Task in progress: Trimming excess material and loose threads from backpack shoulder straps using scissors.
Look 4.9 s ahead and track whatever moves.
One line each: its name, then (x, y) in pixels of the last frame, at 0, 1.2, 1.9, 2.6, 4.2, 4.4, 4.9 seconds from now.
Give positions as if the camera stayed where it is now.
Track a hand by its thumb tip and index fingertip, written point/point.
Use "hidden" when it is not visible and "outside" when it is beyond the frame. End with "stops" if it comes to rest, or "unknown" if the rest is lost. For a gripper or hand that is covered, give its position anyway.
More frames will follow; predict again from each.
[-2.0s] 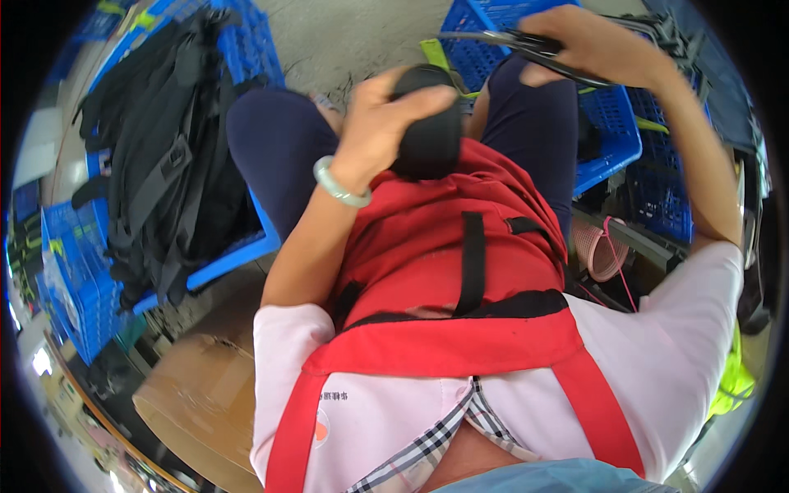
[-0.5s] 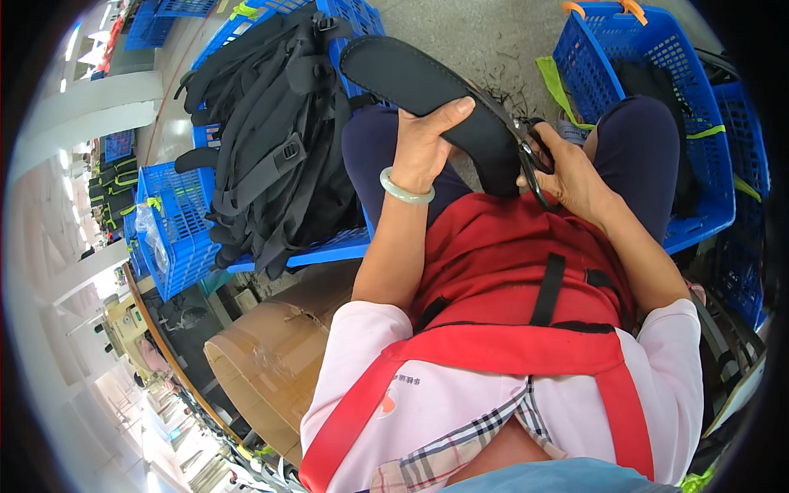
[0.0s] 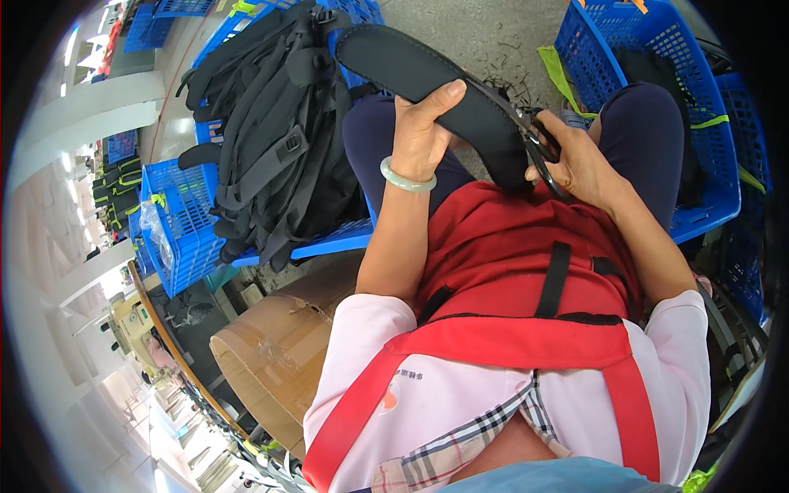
black padded shoulder strap: (466, 111) (473, 114) (457, 105) (472, 118) (472, 132) stops
left hand: (459, 87)/(451, 73) (468, 97)/(460, 82) (442, 86)/(429, 73) (461, 97)/(452, 85) (449, 94)/(440, 85) stops
right hand: (523, 178)/(535, 134) (515, 164)/(533, 132) (510, 156)/(531, 134) (502, 155)/(523, 128) (504, 181)/(523, 121) (502, 179)/(520, 130) (500, 171)/(524, 136)

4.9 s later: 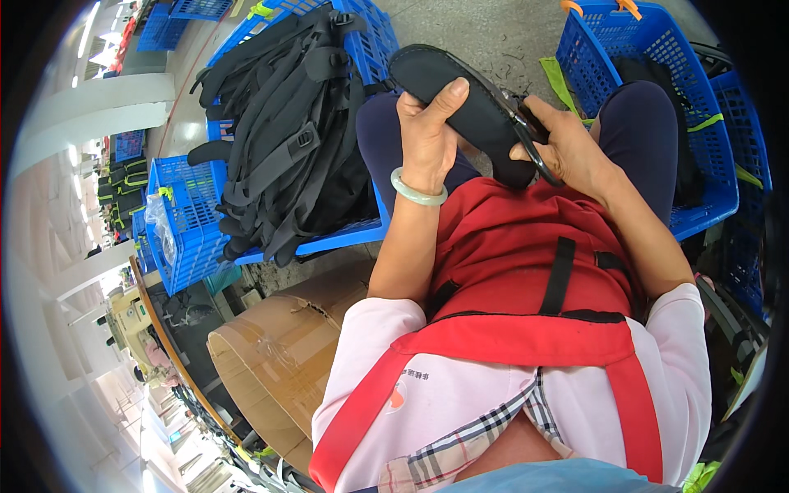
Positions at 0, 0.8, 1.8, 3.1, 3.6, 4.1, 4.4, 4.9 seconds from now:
black padded shoulder strap: (483, 118) (462, 107) (444, 80) (443, 79) (443, 82) (526, 91) (509, 26) (403, 58)
black-handled scissors: (518, 117) (552, 94) (516, 113) (519, 112) (516, 112) (520, 43) (661, 50) (617, 69)
left hand: (461, 85)/(454, 77) (360, 57)/(363, 52) (451, 83)/(441, 70) (451, 83)/(441, 70) (463, 91)/(452, 76) (534, 107)/(521, 74) (492, 81)/(491, 76) (428, 65)/(417, 56)
right hand: (507, 156)/(527, 126) (543, 106)/(548, 126) (512, 160)/(523, 118) (513, 143)/(525, 124) (507, 141)/(519, 123) (521, 67)/(534, 51) (602, 33)/(607, 44) (581, 71)/(591, 89)

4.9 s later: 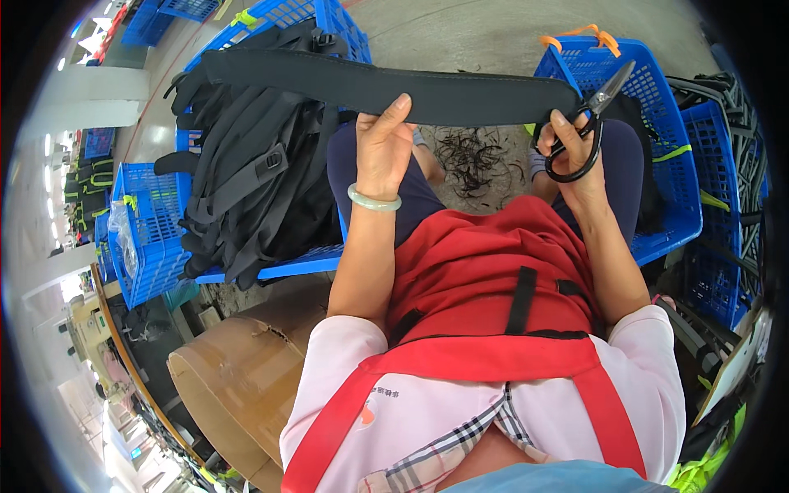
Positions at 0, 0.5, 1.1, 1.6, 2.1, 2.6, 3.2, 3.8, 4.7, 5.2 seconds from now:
black padded shoulder strap: (382, 91) (377, 89) (437, 139) (435, 130) (435, 126) (433, 124) (438, 125) (438, 119) (444, 137) (447, 148)
black-handled scissors: (592, 113) (589, 110) (541, 140) (506, 146) (497, 145) stops
left hand: (406, 100)/(396, 90) (405, 104)/(399, 93) (409, 115)/(413, 101) (431, 125)/(430, 111) (439, 130)/(435, 118) (441, 132)/(437, 121) (444, 132)/(439, 120) (441, 125)/(436, 116) (443, 130)/(435, 118) (446, 132)/(437, 121)
right hand: (556, 114)/(563, 131) (546, 119)/(563, 131) (534, 157)/(533, 141) (506, 185)/(511, 153) (503, 195)/(518, 155) (497, 178)/(505, 150) (499, 185)/(512, 151) (494, 173)/(504, 150) (491, 185)/(501, 155) (498, 193)/(509, 154)

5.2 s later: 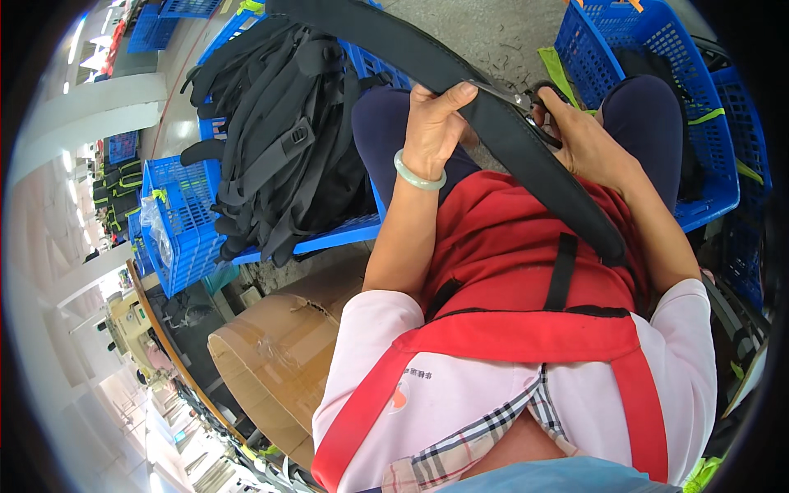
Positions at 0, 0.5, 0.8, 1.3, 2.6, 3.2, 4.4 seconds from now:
black padded shoulder strap: (475, 105) (476, 104) (474, 103) (478, 105) (446, 78) (443, 75) (455, 65)
black-handled scissors: (528, 105) (525, 105) (519, 101) (518, 105) (549, 107) (529, 119) (579, 69)
left hand: (472, 89)/(461, 77) (464, 85)/(454, 72) (458, 80)/(453, 67) (467, 80)/(457, 68) (469, 94)/(465, 77) (477, 97)/(466, 79) (472, 88)/(476, 80)
right hand: (534, 151)/(542, 110) (526, 136)/(531, 116) (525, 132)/(533, 109) (517, 133)/(524, 113) (546, 138)/(553, 125) (536, 153)/(539, 120) (548, 85)/(558, 79)

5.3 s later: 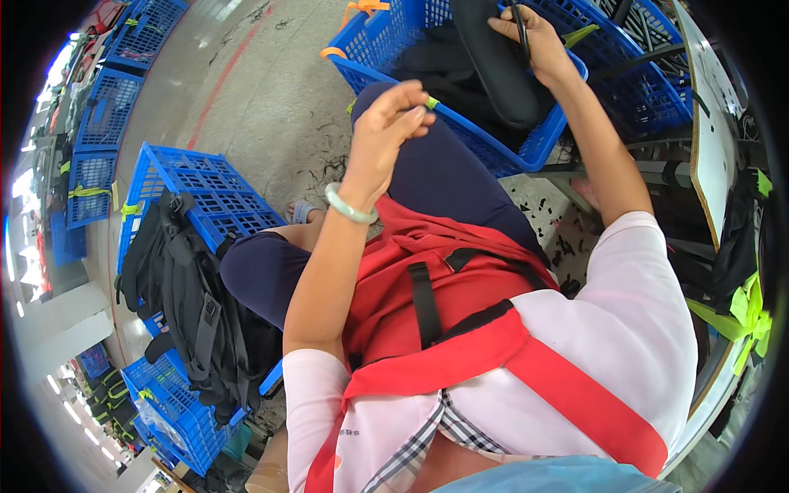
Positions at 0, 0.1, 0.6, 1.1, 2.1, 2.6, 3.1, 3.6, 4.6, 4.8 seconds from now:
black-handled scissors: (519, 27) (534, 27) (472, 89) (728, 166) (739, 207) (739, 207) hidden hidden hidden hidden
black cloth: (736, 240) (736, 240) (736, 240) (736, 240) (731, 256) (756, 237) (723, 183) (749, 233) (715, 190) hidden
left hand: (420, 109)/(420, 89) (418, 119)/(423, 105) (346, 156)/(348, 145) (387, 160)/(390, 151) (396, 176)/(402, 171) (403, 178)/(410, 172) (397, 179)/(404, 172) (396, 184)/(404, 176) (284, 218)/(284, 208) (274, 245)/(274, 236)
right hand: (492, 26)/(503, 22) (499, 28)/(507, 30) (476, 119)/(483, 103) (709, 173)/(738, 154) (743, 235)/(747, 227) unknown

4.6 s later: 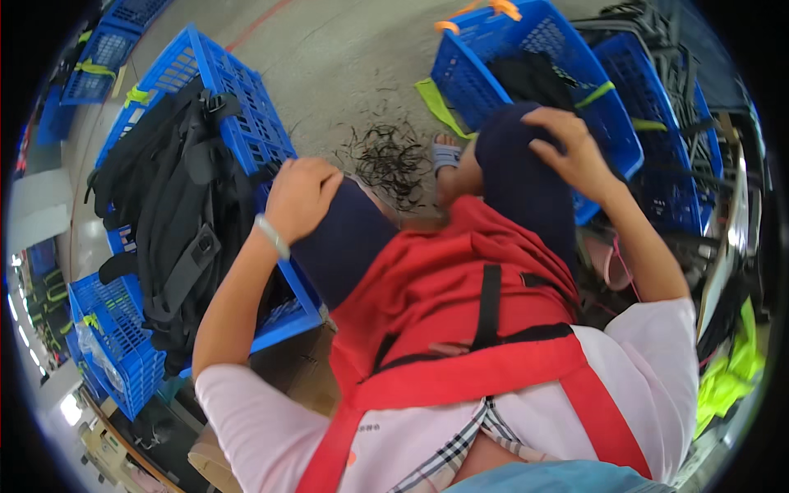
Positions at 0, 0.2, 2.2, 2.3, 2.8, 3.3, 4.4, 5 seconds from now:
left hand: (332, 183)/(335, 172) (312, 211)/(315, 200) outside outside outside unknown
right hand: (541, 144)/(533, 122) (501, 130)/(495, 128) outside/(556, 2) outside outside/(608, 0) (632, 4)/(628, 10) (703, 77)/(701, 76) (717, 178)/(713, 179)

